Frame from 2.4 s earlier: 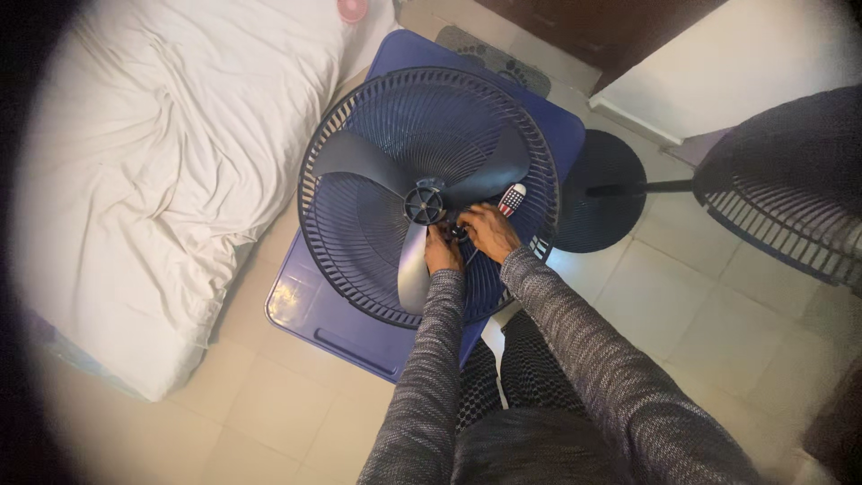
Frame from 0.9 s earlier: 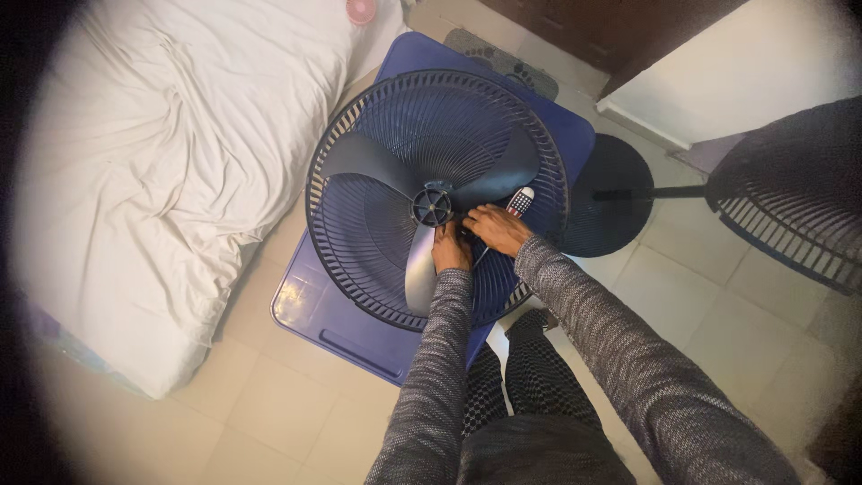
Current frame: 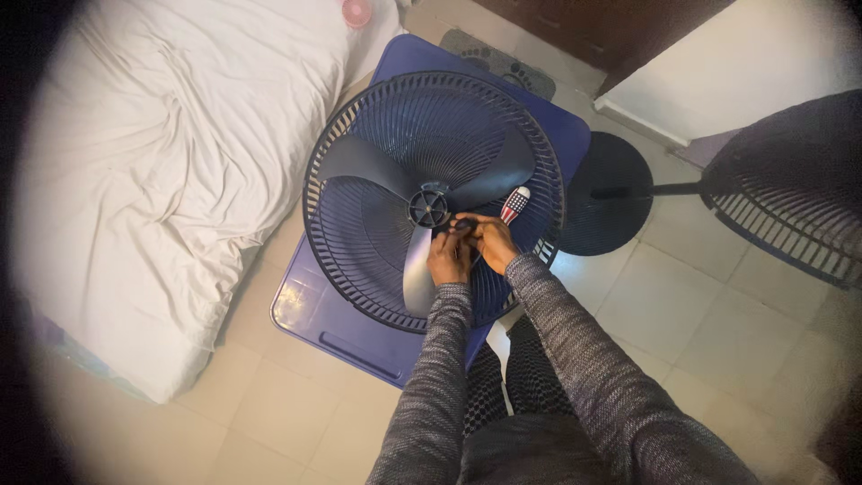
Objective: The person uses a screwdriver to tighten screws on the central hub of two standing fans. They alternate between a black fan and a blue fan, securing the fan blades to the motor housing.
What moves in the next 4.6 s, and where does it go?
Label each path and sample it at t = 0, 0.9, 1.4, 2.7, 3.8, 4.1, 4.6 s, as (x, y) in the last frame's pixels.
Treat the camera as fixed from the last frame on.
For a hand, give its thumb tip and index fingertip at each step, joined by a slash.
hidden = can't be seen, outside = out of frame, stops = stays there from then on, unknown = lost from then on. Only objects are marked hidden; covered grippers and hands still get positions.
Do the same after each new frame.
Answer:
screwdriver with stars-and-stripes handle: (500, 229) (500, 229) (500, 229) (484, 230) (793, 334) outside outside
small metal screw: hidden hidden hidden (425, 214) (676, 132) outside (845, 262)
left hand: (464, 243)/(465, 229) (446, 236)/(440, 234) (442, 237)/(432, 242) (420, 220)/(421, 214) (669, 150)/(681, 119) outside (852, 260)/(858, 247)
right hand: (478, 228)/(459, 219) (479, 221)/(474, 215) (472, 231)/(477, 215) (473, 240)/(463, 238) (700, 275)/(706, 241) (841, 364)/(861, 333) (836, 385)/(851, 366)

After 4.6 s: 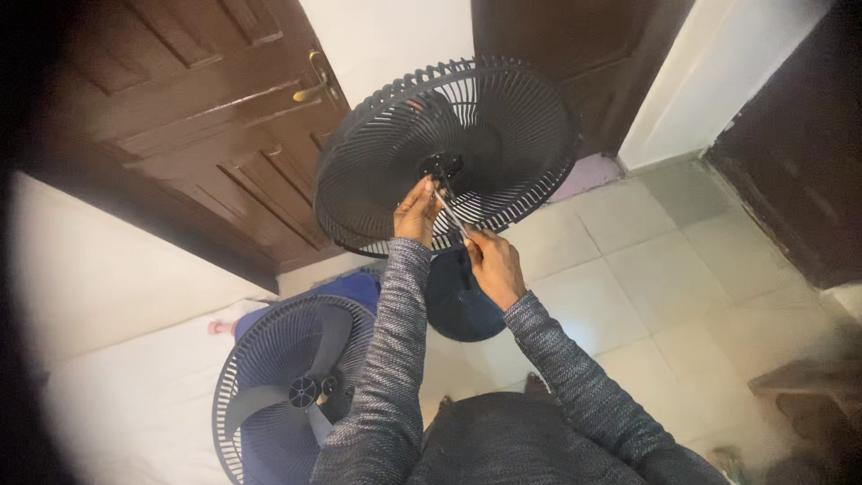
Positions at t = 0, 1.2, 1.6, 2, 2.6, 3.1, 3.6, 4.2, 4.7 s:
screwdriver with stars-and-stripes handle: (467, 238) (451, 244) (449, 242) (444, 239) (436, 239) (437, 234) (439, 225) stops
small metal screw: (434, 189) (427, 194) (426, 191) (425, 188) (418, 179) (418, 172) stops
left hand: (428, 187)/(431, 179) (423, 199)/(430, 198) (423, 196)/(429, 195) (421, 194)/(427, 191) (419, 199)/(432, 198) (420, 195)/(430, 194) (431, 199)/(434, 198) stops
right hand: (468, 241)/(466, 226) (449, 247)/(440, 245) (445, 240)/(440, 247) (441, 239)/(436, 234) (428, 229)/(431, 227) (431, 249)/(440, 242) (445, 238)/(444, 243) (448, 230)/(432, 242) (436, 238)/(447, 240)

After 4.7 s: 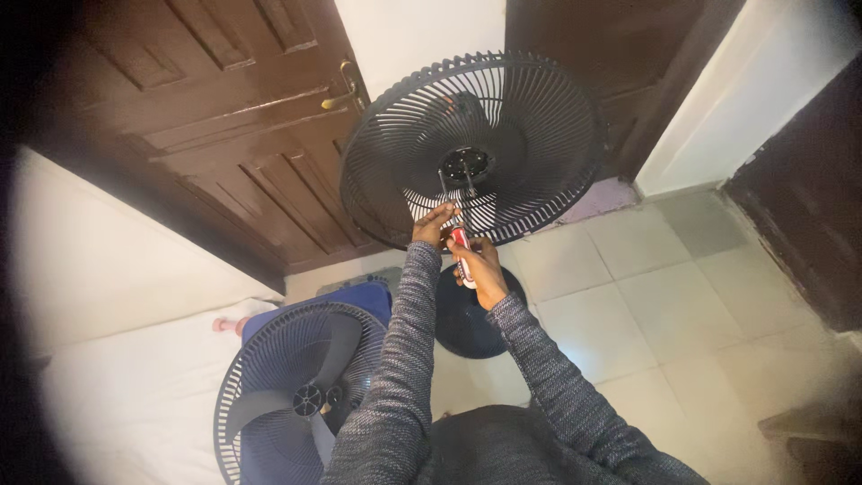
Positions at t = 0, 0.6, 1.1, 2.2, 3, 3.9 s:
right hand: (454, 243)/(464, 245) (468, 238)/(455, 247) (466, 240)/(456, 249) (471, 239)/(459, 251) (456, 243)/(458, 250) (465, 237)/(451, 249)

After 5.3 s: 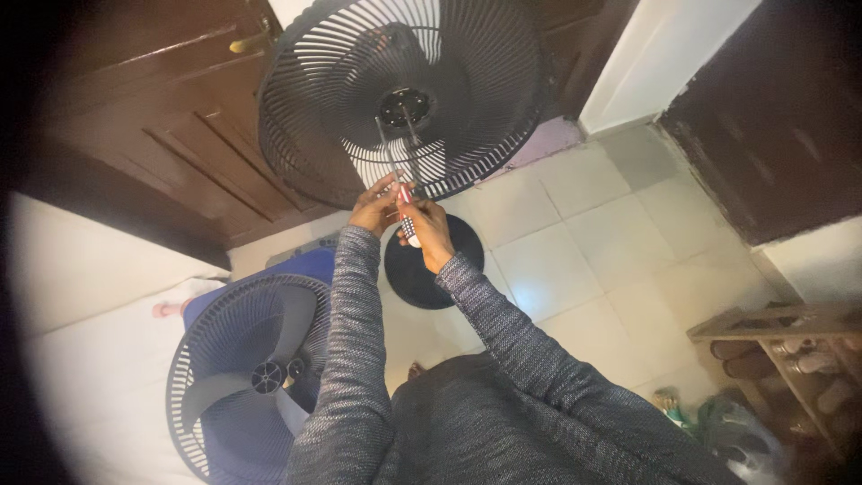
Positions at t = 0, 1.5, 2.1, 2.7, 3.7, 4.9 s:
small metal screw: (377, 120) (362, 110) stops

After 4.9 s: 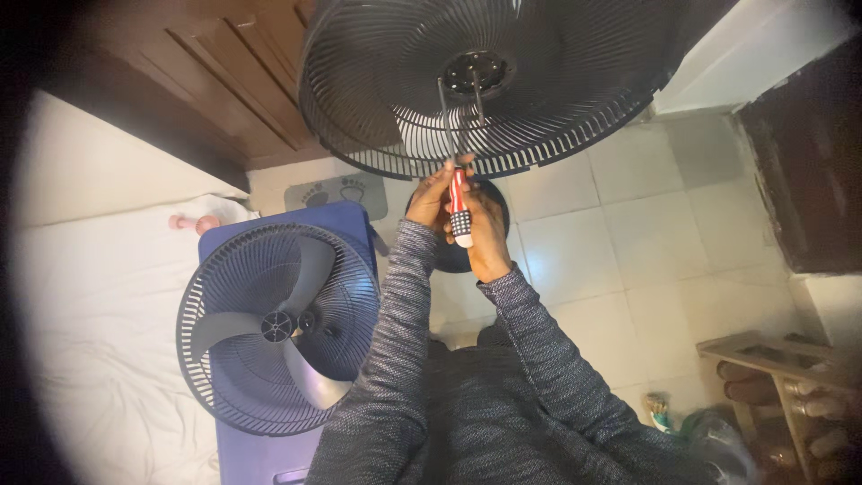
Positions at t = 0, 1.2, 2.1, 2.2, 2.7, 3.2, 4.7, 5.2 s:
screwdriver with stars-and-stripes handle: (457, 168) (456, 172) (458, 174) (458, 174) (460, 184) (462, 199) (343, 317) (337, 308)
small metal screw: (439, 79) (437, 85) (437, 85) (437, 86) (444, 92) (439, 107) hidden hidden
left hand: (447, 164)/(471, 163) (441, 171)/(461, 172) (450, 173)/(464, 171) (451, 175)/(463, 168) (459, 183)/(468, 176) (461, 190)/(469, 178) (329, 335)/(325, 331) (338, 325)/(319, 319)
right hand: (468, 188)/(457, 198) (458, 189)/(456, 197) (470, 189)/(456, 196) (465, 190)/(457, 199) (473, 197)/(453, 211) (469, 206)/(459, 216) (333, 321)/(332, 325) (325, 312)/(322, 313)

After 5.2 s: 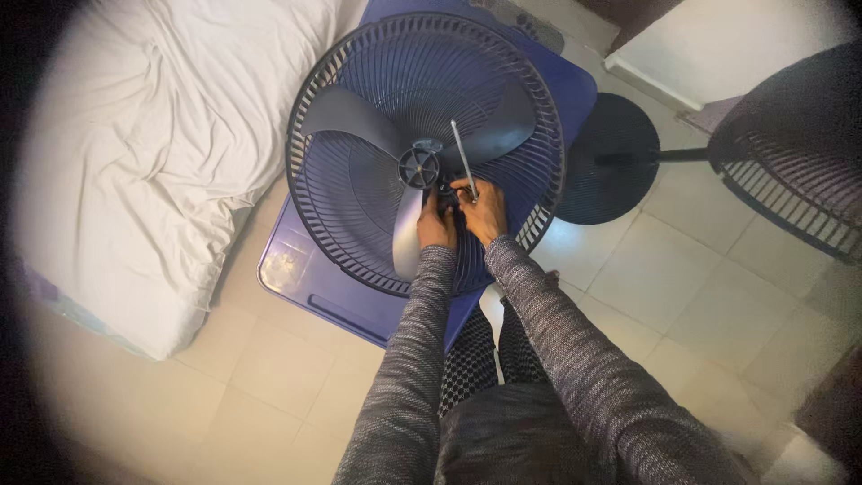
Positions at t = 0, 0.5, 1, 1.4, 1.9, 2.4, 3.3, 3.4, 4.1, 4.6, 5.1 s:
screwdriver with stars-and-stripes handle: (474, 197) (464, 187) (467, 192) (461, 192) (458, 189) (459, 191) (455, 194) (454, 192) (470, 194) (484, 190) (474, 206)
left hand: (446, 207)/(431, 183) (447, 200)/(443, 194) (444, 198)/(441, 190) (445, 198)/(435, 190) (447, 201)/(442, 187) (446, 199)/(439, 191) (446, 200)/(442, 196) (446, 199)/(440, 193) (451, 203)/(447, 196) (448, 190)/(453, 179) (438, 186)/(457, 173)

